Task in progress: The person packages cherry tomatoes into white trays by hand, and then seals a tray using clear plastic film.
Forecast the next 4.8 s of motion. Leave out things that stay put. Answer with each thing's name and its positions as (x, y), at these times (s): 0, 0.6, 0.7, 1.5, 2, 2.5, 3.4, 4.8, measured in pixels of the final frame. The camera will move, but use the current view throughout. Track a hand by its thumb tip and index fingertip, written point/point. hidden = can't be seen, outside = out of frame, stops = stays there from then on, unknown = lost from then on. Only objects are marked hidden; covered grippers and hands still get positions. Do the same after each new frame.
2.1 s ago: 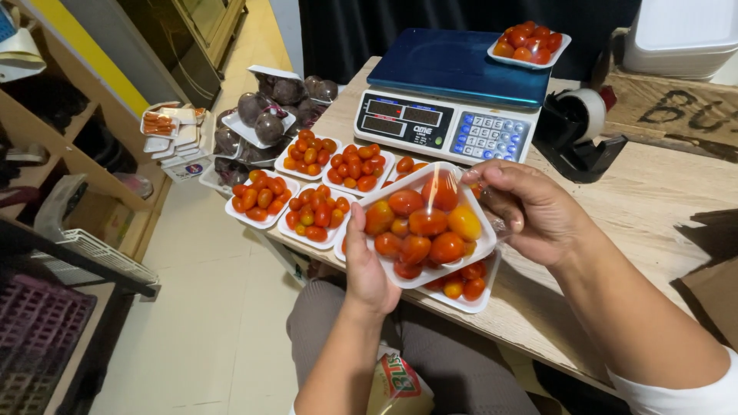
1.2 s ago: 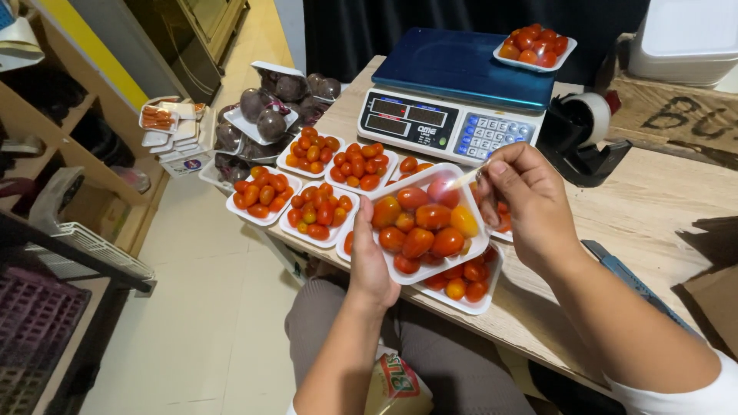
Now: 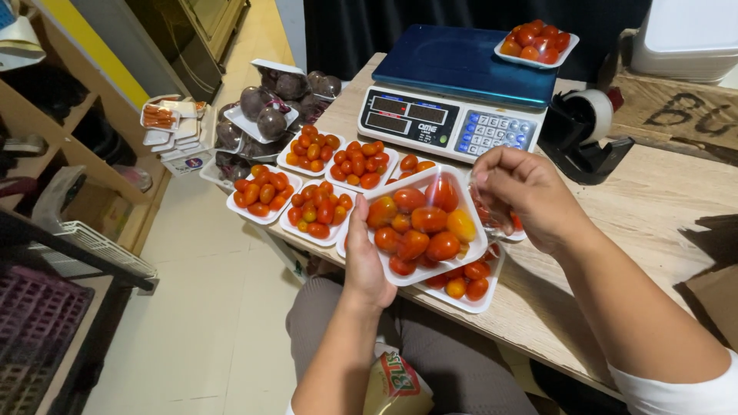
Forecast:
film-wrapped white tray of cherry tomatoes: (420, 224) (412, 220) (410, 219) (420, 221) (437, 225) (437, 229) (444, 236) (389, 205)
left hand: (357, 186)/(406, 181) (349, 183)/(400, 180) (346, 182)/(398, 179) (358, 184)/(407, 184) (379, 200)/(416, 199) (366, 188)/(428, 187) (431, 222)/(421, 198) (308, 209)/(346, 178)
right hand: (479, 179)/(475, 175) (475, 171)/(473, 179) (475, 169)/(473, 190) (473, 171)/(469, 171) (498, 159)/(491, 164) (477, 167)/(470, 169) (467, 181)/(457, 175) (467, 192)/(432, 189)

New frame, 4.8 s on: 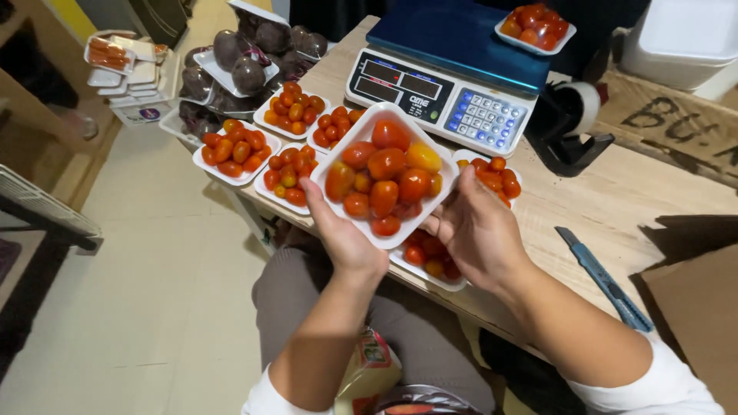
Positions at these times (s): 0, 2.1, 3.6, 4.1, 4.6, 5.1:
left hand: (298, 172)/(339, 142) outside (385, 405)/(366, 346) (391, 412)/(374, 341) (396, 408)/(390, 340) (397, 405)/(389, 339)
right hand: (466, 169)/(427, 163) (399, 361)/(396, 317) (438, 376)/(447, 348) (451, 377)/(457, 350) (428, 358)/(426, 328) (426, 350)/(433, 345)

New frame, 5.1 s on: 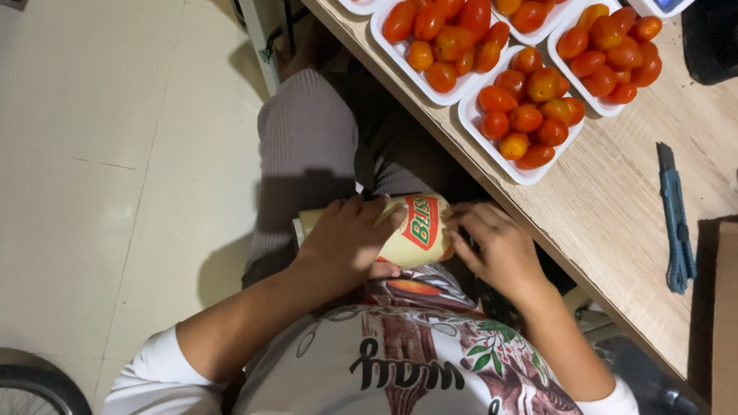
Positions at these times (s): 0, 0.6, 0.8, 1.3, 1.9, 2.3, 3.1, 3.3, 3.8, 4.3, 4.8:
left hand: (394, 274)/(404, 209) (394, 274)/(403, 210) (393, 272)/(403, 210) (392, 273)/(400, 209) (389, 272)/(400, 208) (385, 283)/(403, 214) (401, 273)/(413, 213) (400, 272)/(414, 213) (400, 271)/(411, 211) (422, 244)/(414, 211) (373, 223)/(388, 220)
right hand: (445, 233)/(455, 230) (449, 229)/(449, 223) (442, 231)/(451, 230) (446, 227)/(443, 224) (456, 216)/(453, 219) (455, 233)/(454, 207) (454, 231)/(454, 228) (453, 226)/(461, 225) (452, 225)/(453, 219) (471, 224)/(462, 228) (469, 235)/(458, 245)

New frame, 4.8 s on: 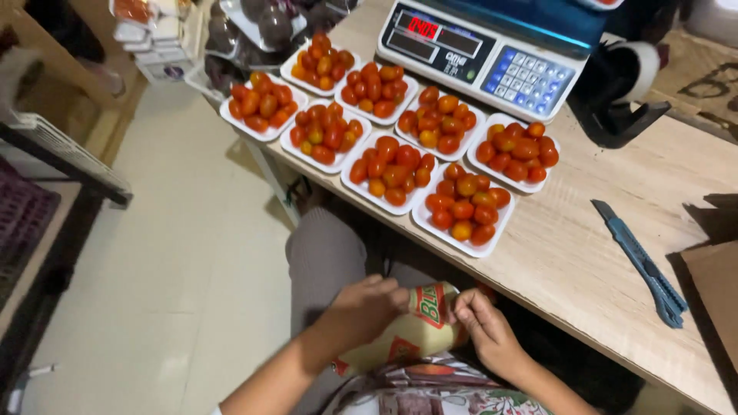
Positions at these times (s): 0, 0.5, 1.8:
white tray of cherry tomatoes: (465, 209) (465, 209) (495, 218)
left hand: (384, 315)/(395, 310) (406, 306)/(404, 307) (414, 319)/(406, 317)
right hand: (461, 309)/(457, 321) (536, 237)/(524, 233) (546, 223)/(543, 216)

